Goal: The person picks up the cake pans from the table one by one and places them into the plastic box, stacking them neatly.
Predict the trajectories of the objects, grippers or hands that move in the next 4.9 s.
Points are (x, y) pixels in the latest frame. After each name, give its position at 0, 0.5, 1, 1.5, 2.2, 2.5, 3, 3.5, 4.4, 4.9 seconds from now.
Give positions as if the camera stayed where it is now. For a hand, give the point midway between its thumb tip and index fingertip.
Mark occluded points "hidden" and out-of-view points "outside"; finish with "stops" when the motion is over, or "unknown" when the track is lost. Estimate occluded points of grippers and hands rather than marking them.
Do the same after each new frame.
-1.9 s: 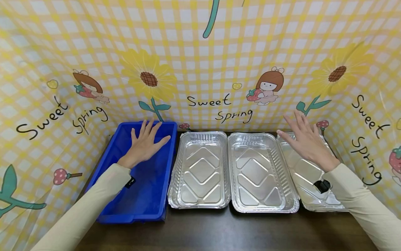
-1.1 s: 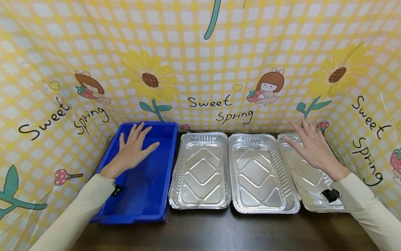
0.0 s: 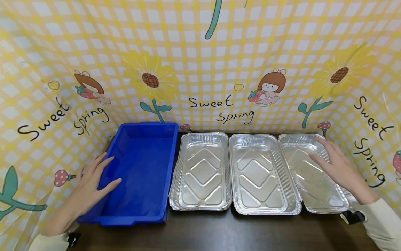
left hand: (112, 166) (98, 174) (96, 174) (101, 169) (105, 171) stops
right hand: (304, 143) (314, 147) (325, 151) (338, 156) (339, 163) (339, 165) (339, 171) stops

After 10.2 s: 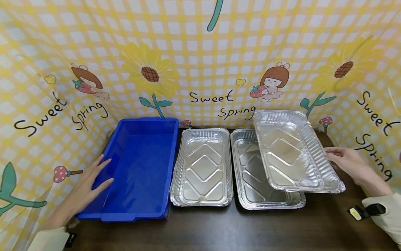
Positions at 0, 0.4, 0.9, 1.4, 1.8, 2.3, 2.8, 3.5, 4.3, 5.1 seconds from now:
aluminum foil cake pan: (291, 151) (267, 149) (237, 146) (212, 145) (190, 149) (165, 152) (149, 156) (142, 160) (136, 165) (140, 169)
right hand: (315, 151) (290, 147) (260, 144) (235, 144) (214, 147) (190, 151) (173, 155) (157, 159) (152, 164) (159, 161)

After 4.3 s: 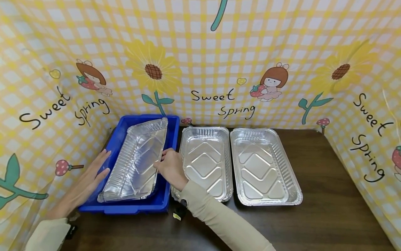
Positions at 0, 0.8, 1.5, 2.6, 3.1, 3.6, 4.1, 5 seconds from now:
right hand: (154, 160) (161, 157) (182, 159) (232, 153) (251, 153) (266, 153) (279, 157) (287, 163)

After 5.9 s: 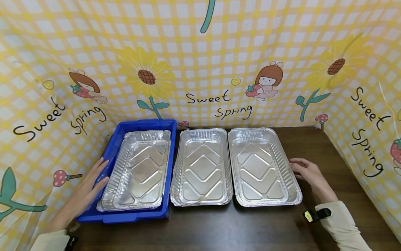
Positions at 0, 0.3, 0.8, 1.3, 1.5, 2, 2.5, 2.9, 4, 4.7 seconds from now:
aluminum foil cake pan: (261, 167) (261, 167) (261, 167) (261, 167) (261, 167) (262, 165) (266, 163) (267, 159) (239, 152) (212, 151)
right hand: (281, 161) (280, 162) (280, 162) (278, 161) (278, 160) (280, 159) (284, 158) (285, 155) (260, 145) (234, 142)

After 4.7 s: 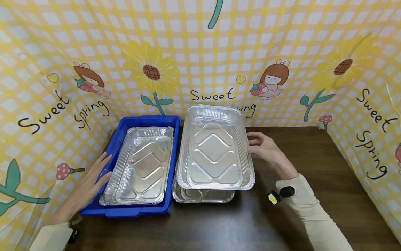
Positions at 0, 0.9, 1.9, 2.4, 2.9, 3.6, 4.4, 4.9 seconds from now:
aluminum foil cake pan: (215, 149) (176, 149) (151, 152) (146, 154) (142, 160) (140, 163) stops
right hand: (238, 141) (201, 138) (175, 142) (169, 142) (164, 146) (158, 153) (157, 159) (158, 156)

